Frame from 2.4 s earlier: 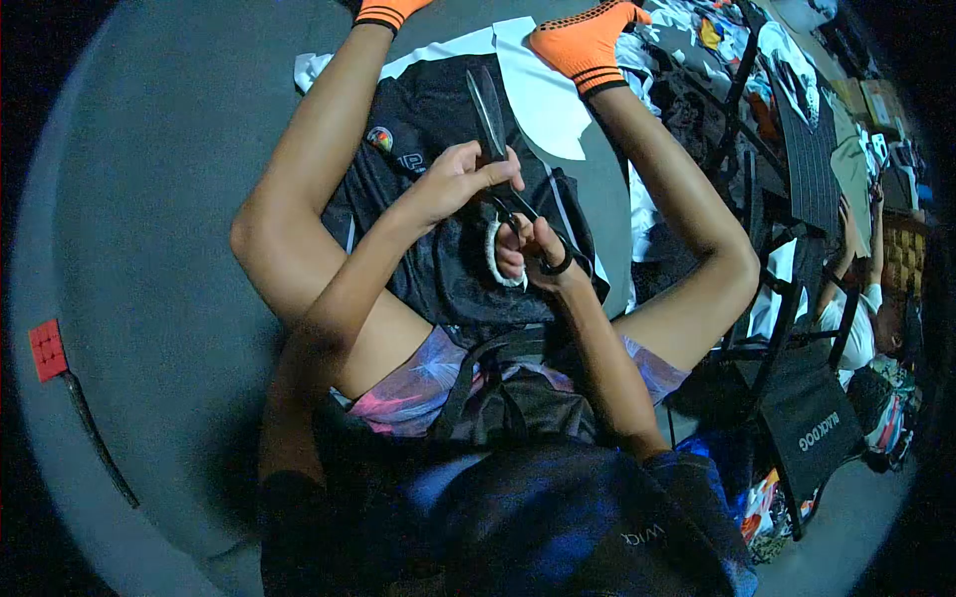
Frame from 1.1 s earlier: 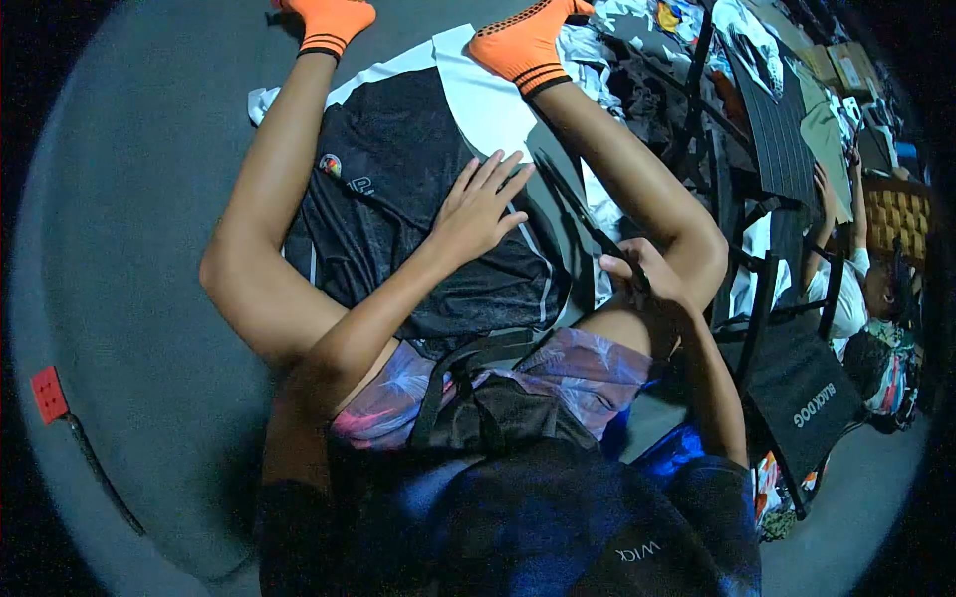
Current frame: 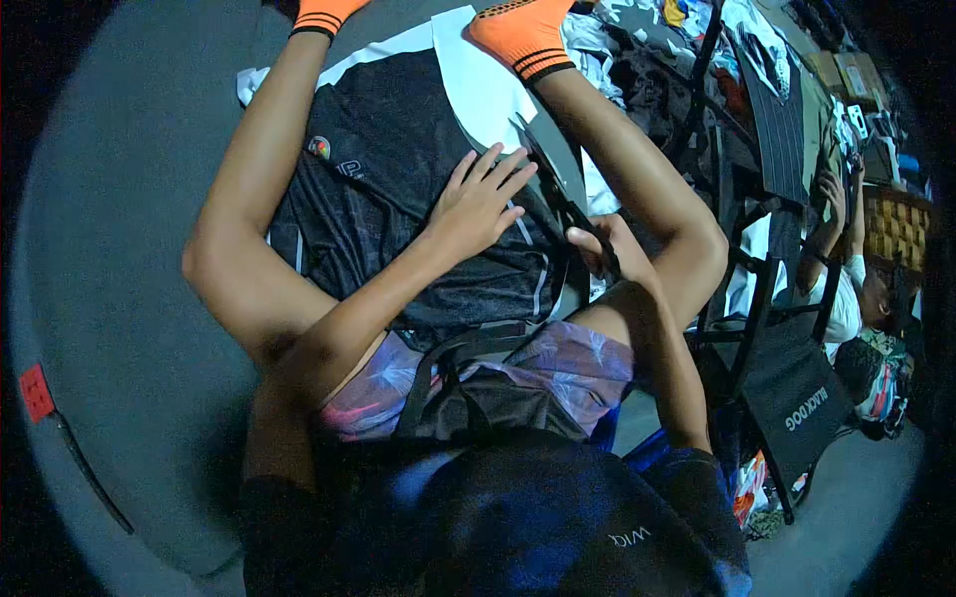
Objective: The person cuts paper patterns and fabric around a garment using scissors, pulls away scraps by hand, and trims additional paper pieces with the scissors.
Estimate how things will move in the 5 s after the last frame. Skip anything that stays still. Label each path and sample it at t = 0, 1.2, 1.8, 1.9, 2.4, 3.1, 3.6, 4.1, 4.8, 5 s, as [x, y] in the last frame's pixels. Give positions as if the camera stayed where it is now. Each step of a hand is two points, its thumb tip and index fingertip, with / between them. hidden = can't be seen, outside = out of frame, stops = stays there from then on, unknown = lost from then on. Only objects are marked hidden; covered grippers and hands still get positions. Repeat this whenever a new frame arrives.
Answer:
black-handled tailor scissors: [562, 194] [560, 190] [557, 191] [557, 191] [560, 191] [550, 178] [566, 189] [540, 151] [550, 167] [553, 169]
right hand: [568, 234]/[580, 255] [571, 232]/[584, 253] [567, 226]/[592, 251] [569, 224]/[594, 250] [575, 226]/[597, 254] [563, 228]/[579, 245] [582, 234]/[606, 251] [557, 189]/[590, 214] [564, 206]/[598, 233] [562, 203]/[591, 228]

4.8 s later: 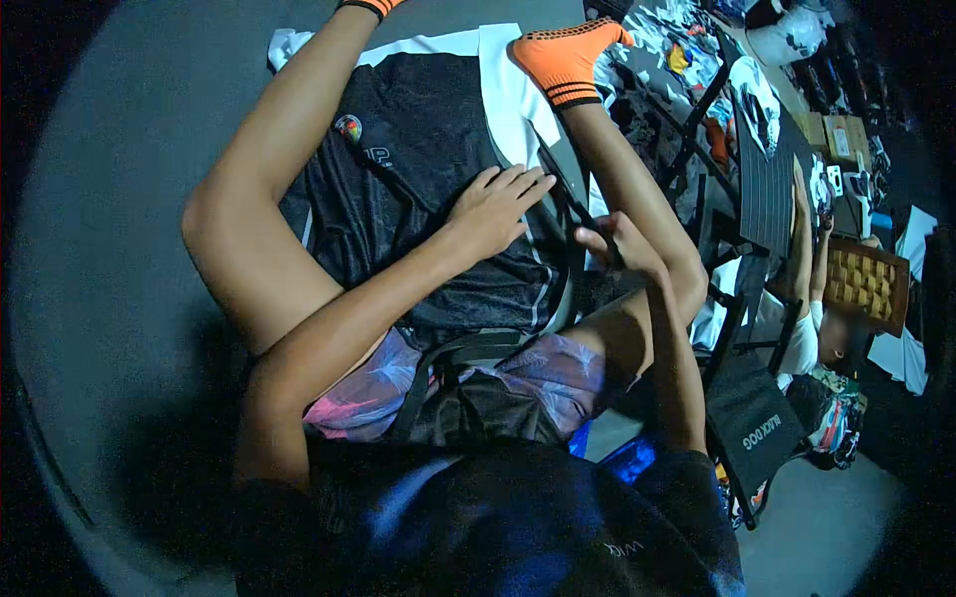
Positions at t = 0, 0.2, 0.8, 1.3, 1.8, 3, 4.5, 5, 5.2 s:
black-handled tailor scissors: [566, 191] [568, 193] [553, 177] [545, 154] [541, 149] [537, 127] [518, 85] [514, 71] [520, 87]
left hand: [527, 227]/[555, 177] [523, 228]/[552, 183] [518, 236]/[545, 195] [514, 240]/[529, 206] stops
right hand: [576, 228]/[599, 257] [574, 225]/[592, 252] [563, 217]/[581, 240] [544, 190]/[564, 225] [541, 174]/[550, 210] [532, 147]/[548, 194] [521, 98]/[538, 136] [508, 80]/[532, 104] [512, 101]/[535, 108]

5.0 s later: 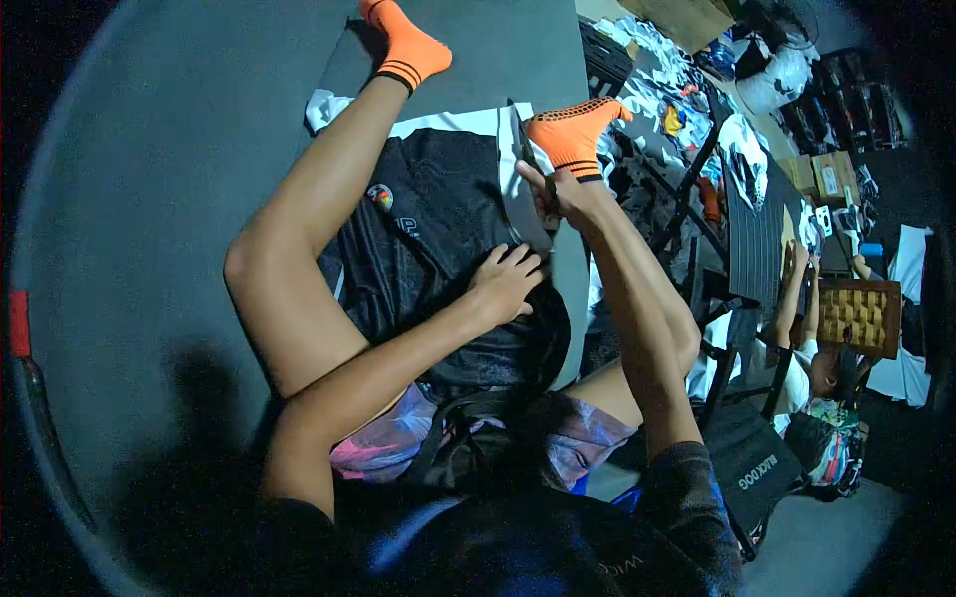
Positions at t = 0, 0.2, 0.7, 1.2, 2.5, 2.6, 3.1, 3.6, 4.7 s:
black-handled tailor scissors: [527, 154] [530, 166] [571, 238] [591, 217] [589, 222] [588, 222] [583, 219] [587, 220] [592, 220]
curved white paper offcut: [514, 178] [514, 178] [514, 178] [527, 176] [656, 457] [649, 440] [816, 281] hidden hidden
white paper scrap: hidden hidden hidden hidden hidden hidden [593, 411] [550, 391] [554, 397]
left hand: [526, 309]/[538, 275] [526, 309]/[539, 276] [528, 298]/[548, 270] [556, 218]/[561, 201] [658, 461]/[652, 446] [654, 447]/[643, 433] [685, 335]/[699, 300] [525, 400]/[520, 395] [522, 416]/[522, 410]
right hand: [522, 163]/[541, 184] [524, 180]/[543, 185] [568, 273]/[574, 300] [575, 250]/[575, 276] [574, 249]/[575, 277] [572, 248]/[574, 276] [567, 242]/[574, 271] [570, 247]/[571, 274] [576, 247]/[581, 282]

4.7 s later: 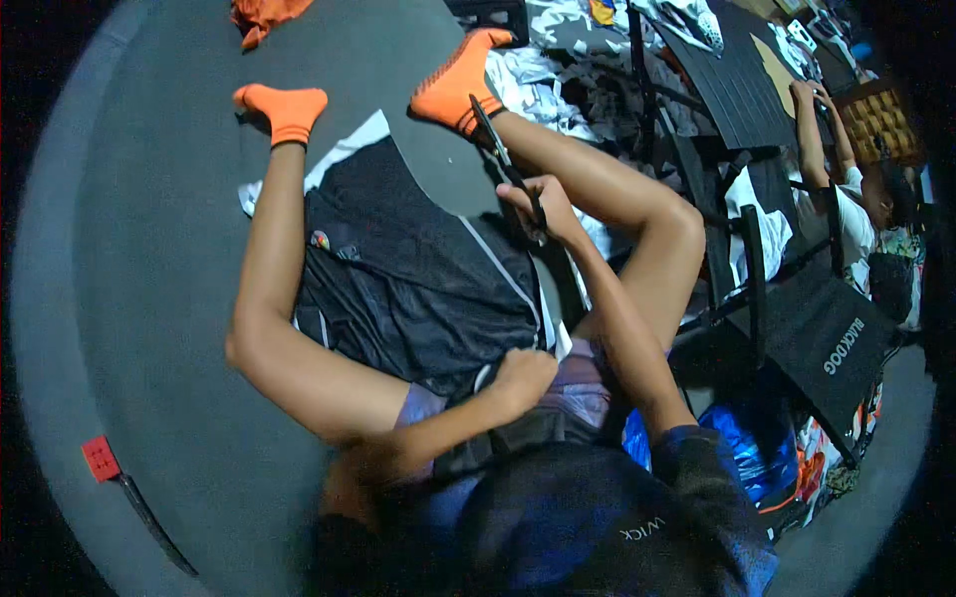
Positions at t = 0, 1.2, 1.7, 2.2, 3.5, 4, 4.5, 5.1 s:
black-handled tailor scissors: [502, 155] [504, 158] [502, 157] [501, 154] [499, 154] [499, 154] [500, 155] [526, 184]
white paper scrap: [559, 346] [562, 333] [690, 378] hidden hidden hidden hidden hidden
left hand: [541, 375]/[539, 370] [552, 355]/[548, 351] [645, 356]/[652, 333] [456, 182]/[450, 156] [459, 194]/[450, 165] [452, 198]/[442, 172] [627, 206]/[655, 182] [544, 322]/[549, 312]
right hand: [500, 190]/[527, 220] [497, 192]/[520, 217] [497, 190]/[520, 214] [497, 188]/[520, 212] [496, 190]/[514, 213] [495, 190]/[514, 212] [519, 185]/[513, 191] [495, 195]/[513, 211]

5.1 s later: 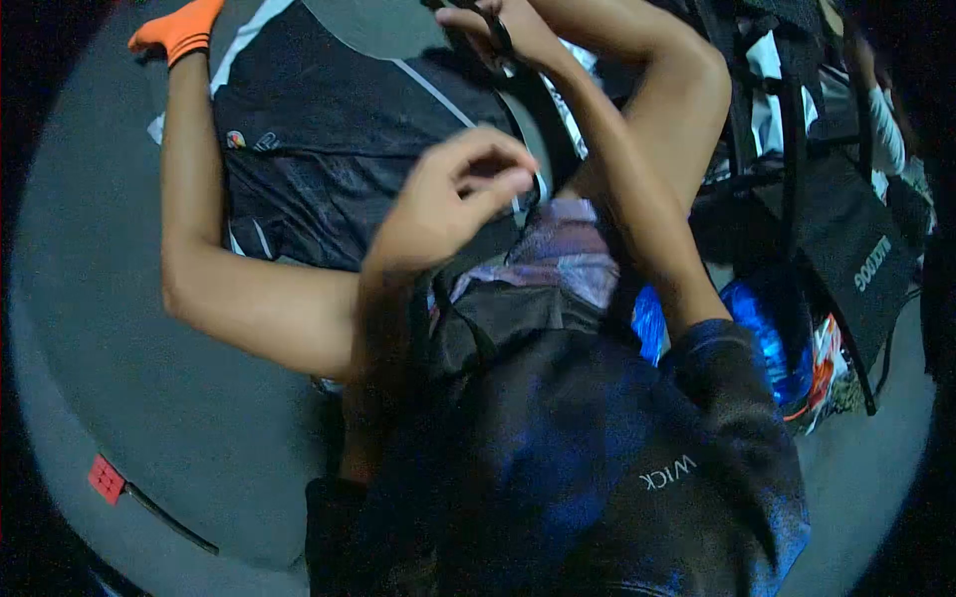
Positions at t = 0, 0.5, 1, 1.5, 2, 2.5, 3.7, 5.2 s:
black-handled tailor scissors: [481, 7] [490, 23] [493, 27] outside outside outside outside hidden
left hand: [522, 182]/[529, 166] [560, 276]/[546, 266] [562, 265]/[548, 261] [578, 335]/[574, 327] [631, 45]/outside [478, 112]/[497, 118] [465, 20]/[489, 7] unknown

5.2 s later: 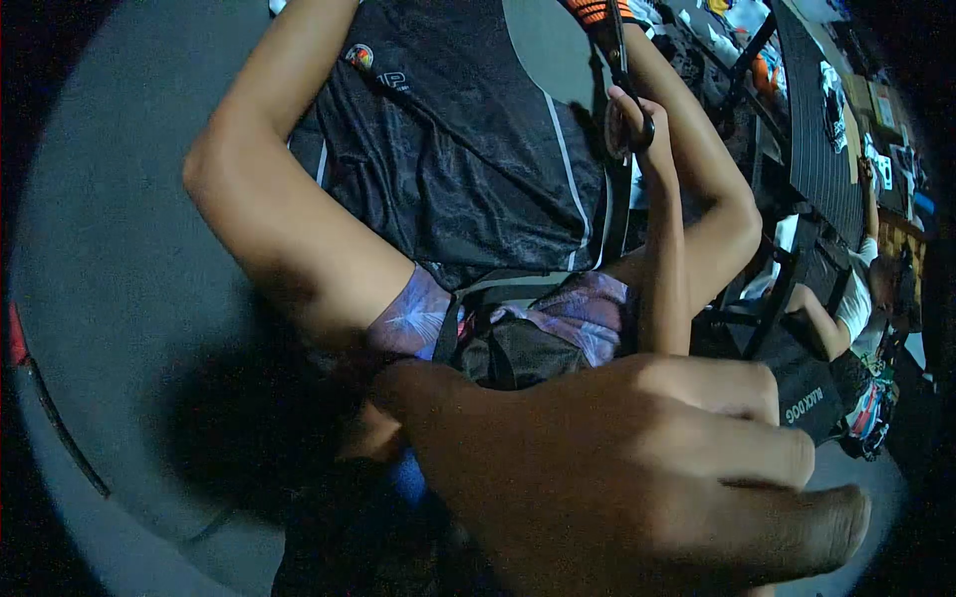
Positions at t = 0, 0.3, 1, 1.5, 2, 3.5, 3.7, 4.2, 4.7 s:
black-handled tailor scissors: hidden hidden [630, 62] [627, 61] [573, 70] [541, 58] [534, 58] stops

